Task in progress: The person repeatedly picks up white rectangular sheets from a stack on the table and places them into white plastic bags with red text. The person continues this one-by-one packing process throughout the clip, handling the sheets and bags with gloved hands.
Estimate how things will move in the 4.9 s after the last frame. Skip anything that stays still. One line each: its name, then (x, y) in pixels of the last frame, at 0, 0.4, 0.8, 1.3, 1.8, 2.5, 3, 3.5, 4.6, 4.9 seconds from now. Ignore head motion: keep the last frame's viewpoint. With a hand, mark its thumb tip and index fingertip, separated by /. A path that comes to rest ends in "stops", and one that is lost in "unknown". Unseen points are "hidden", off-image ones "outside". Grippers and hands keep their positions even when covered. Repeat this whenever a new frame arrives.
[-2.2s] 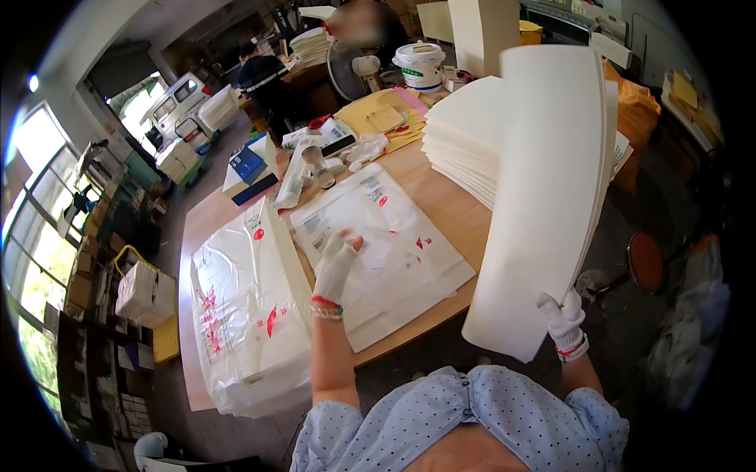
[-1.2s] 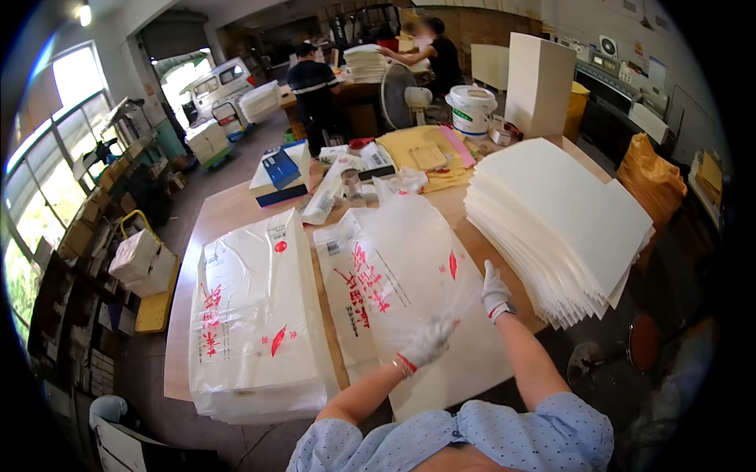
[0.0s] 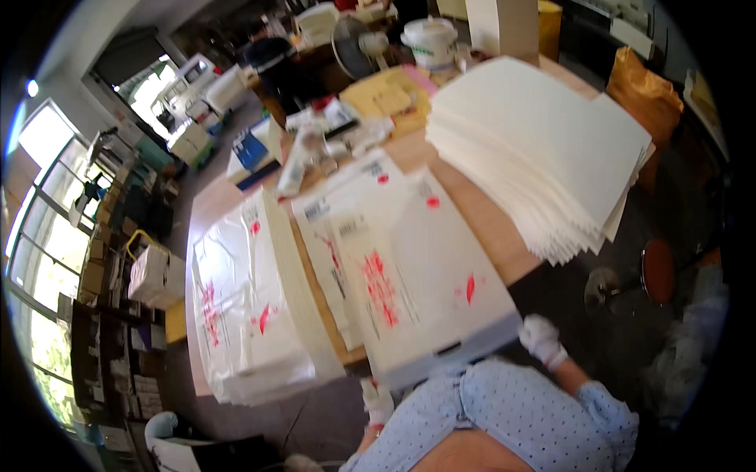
white rectangular sheet: (419, 277) (349, 275) (249, 289) hidden hidden hidden hidden hidden hidden hidden
white plastic bag with red text: (419, 281) (350, 282) (248, 296) stops
white rectangular sheet: (543, 136) (543, 136) (543, 136) (543, 136) (543, 136) (543, 136) (556, 135) (550, 236) (428, 262) (405, 280)
white plastic bag with red text: (337, 212) (337, 212) (337, 212) (379, 249) (380, 238) (384, 252) (374, 250) (374, 250) (364, 224) (354, 238)
left hand: (383, 385)/(381, 383) (288, 377)/(295, 382) (220, 386)/(216, 381) (406, 303)/(400, 299) (369, 267)/(370, 267) (355, 256)/(341, 236) (510, 264)/(515, 249) (494, 329)/(499, 294) (449, 272)/(447, 245) (407, 301)/(404, 279)
right hand: (520, 334)/(528, 333) (448, 314)/(441, 309) (309, 365)/(315, 367) (478, 334)/(477, 336) (409, 284)/(407, 279) (509, 269)/(507, 255) (589, 218)/(587, 205) (572, 297)/(572, 280) (454, 249)/(467, 225) (439, 252)/(430, 232)

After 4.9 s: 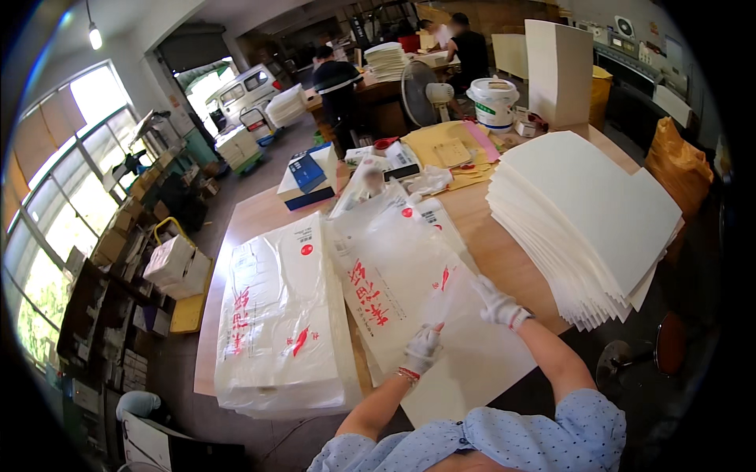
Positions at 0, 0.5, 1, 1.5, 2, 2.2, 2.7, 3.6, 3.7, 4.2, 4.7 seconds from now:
white rectangular sheet: (437, 324) (443, 343) (448, 337) (396, 310) (285, 308) hidden hidden hidden hidden hidden hidden
white plastic bag with red text: (399, 277) (430, 291) (450, 340) (395, 325) (285, 315) (279, 310) stops
white rectangular sheet: (585, 201) (585, 201) (585, 201) (585, 201) (585, 201) (585, 201) (585, 201) (585, 201) (585, 201) (585, 201) (635, 248)
white plastic bag with red text: (422, 292) (422, 292) (422, 292) (422, 292) (422, 292) (422, 292) (424, 283) (421, 281) (421, 280) (442, 289) (426, 292)
left hand: (440, 345)/(442, 324) (376, 350)/(372, 346) (398, 428)/(398, 425) (325, 411)/(330, 417) (231, 398)/(238, 389) (397, 394)/(398, 391) (428, 308)/(426, 311) (398, 283)/(405, 288) (411, 281)/(416, 284) (409, 291)/(400, 268) (554, 298)/(564, 296)
right hand: (478, 303)/(473, 282) (509, 318)/(508, 295) (534, 383)/(537, 362) (481, 371)/(477, 362) (344, 396)/(342, 395) (430, 388)/(426, 388) (463, 357)/(459, 359) (474, 326)/(476, 317) (445, 325)/(443, 311) (581, 310)/(582, 291) (589, 318)/(592, 300)

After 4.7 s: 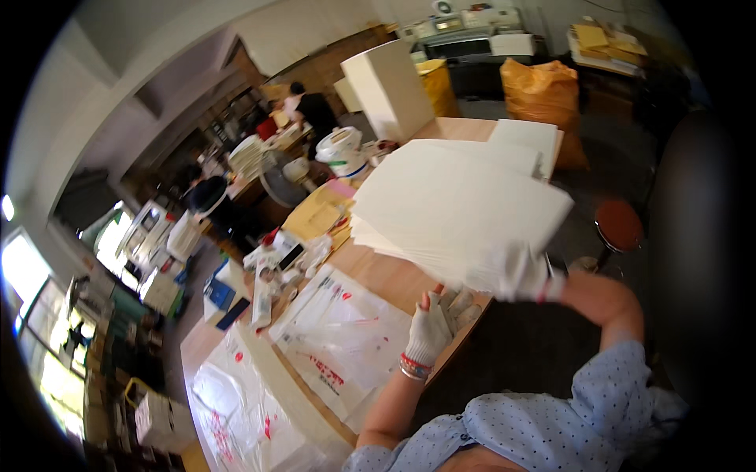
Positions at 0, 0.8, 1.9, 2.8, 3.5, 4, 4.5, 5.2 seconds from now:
white rectangular sheet: (461, 212) (490, 256) (405, 350) (401, 354) (251, 397) hidden hidden hidden
white plastic bag with red text: (343, 336) (343, 336) (358, 316) (394, 356) (250, 405) stops
white plastic bag with red text: hidden hidden (306, 349) (306, 349) (306, 349) (358, 341) (356, 336) (359, 334)
left hand: (439, 288)/(452, 280) (343, 330)/(319, 317) (348, 378)/(349, 377) (393, 445)/(393, 446) outside (392, 367)/(388, 370) (346, 353)/(350, 355) (313, 333)/(291, 322)
right hand: (482, 284)/(475, 269) (510, 333)/(511, 318) (434, 300)/(436, 291) (513, 346)/(514, 348) (328, 450)/(329, 448) (460, 373)/(460, 375) (396, 356)/(401, 352) (464, 288)/(458, 277)

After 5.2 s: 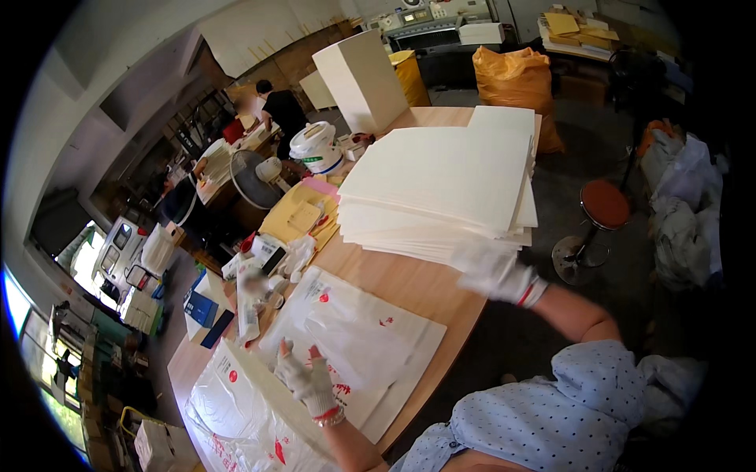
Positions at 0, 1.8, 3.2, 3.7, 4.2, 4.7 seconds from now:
white rectangular sheet: (435, 175) (413, 331) (391, 352) (276, 402) hidden hidden
white plastic bag with red text: (354, 342) (318, 331) (394, 359) (280, 411) (250, 432) (250, 432)
white plastic bag with red text: hidden (338, 390) (338, 390) (338, 390) (338, 390) (348, 346)
left hand: (311, 351)/(284, 342) (363, 304)/(357, 291) (417, 459)/(417, 459) outside outside (388, 374)/(389, 379)
right hand: (469, 282)/(461, 271) (441, 337)/(438, 331) (504, 345)/(514, 342) (378, 403)/(373, 402) (404, 438)/(405, 439) (448, 382)/(451, 384)

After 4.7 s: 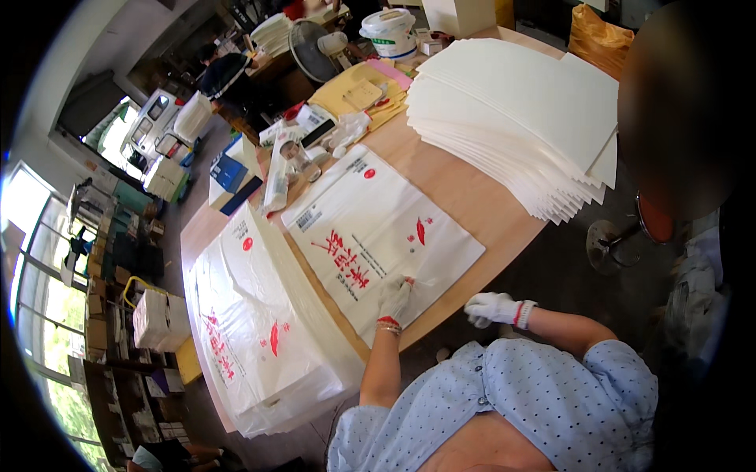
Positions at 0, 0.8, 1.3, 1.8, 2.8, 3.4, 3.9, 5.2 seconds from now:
white rectangular sheet: (520, 100) (520, 100) (554, 84) (550, 207) (440, 242) (429, 269) (429, 272) hidden
white plastic bag with red text: (380, 238) (391, 226) (390, 234) (390, 234) (372, 201) (389, 224) (429, 278) (248, 320)
left hand: (410, 282)/(409, 288) (353, 219)/(336, 203) (497, 227)/(501, 213) (499, 279)/(493, 246) (465, 241)/(459, 217) (367, 308)/(360, 305) (419, 383)/(417, 381) (413, 345)/(409, 342)
right hand: (467, 310)/(468, 313) (421, 270)/(416, 263) (576, 163)/(573, 155) (585, 245)/(584, 230) (458, 224)/(464, 208) (483, 233)/(470, 206) (536, 300)/(527, 275) (459, 327)/(457, 325)

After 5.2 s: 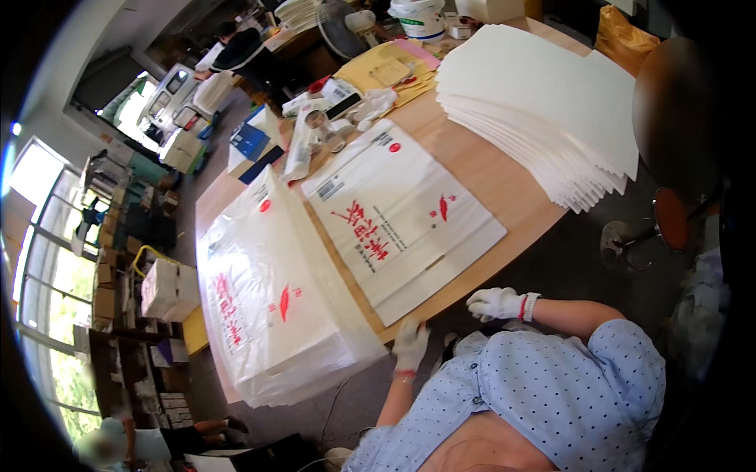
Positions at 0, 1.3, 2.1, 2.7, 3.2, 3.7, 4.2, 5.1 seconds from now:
white rectangular sheet: (543, 92) (543, 92) (526, 178) (574, 159) (499, 250) (434, 237) (439, 252) (304, 245)
white plastic bag with red text: (402, 218) (430, 205) (464, 199) (464, 199) (440, 212) (392, 185) (445, 247) (319, 270)
left hand: (424, 324)/(420, 320) (374, 231)/(359, 209) (499, 222)/(501, 202) (397, 225)/(365, 210) (508, 226)/(505, 195) (399, 247)/(390, 235) (413, 352)/(406, 350) (251, 396)/(255, 391)
right hand: (472, 308)/(470, 306) (515, 241)/(505, 234) (634, 194)/(631, 193) (594, 250)/(601, 239) (520, 253)/(519, 244) (483, 195)/(486, 184) (536, 278)/(529, 245) (420, 279)/(414, 284)

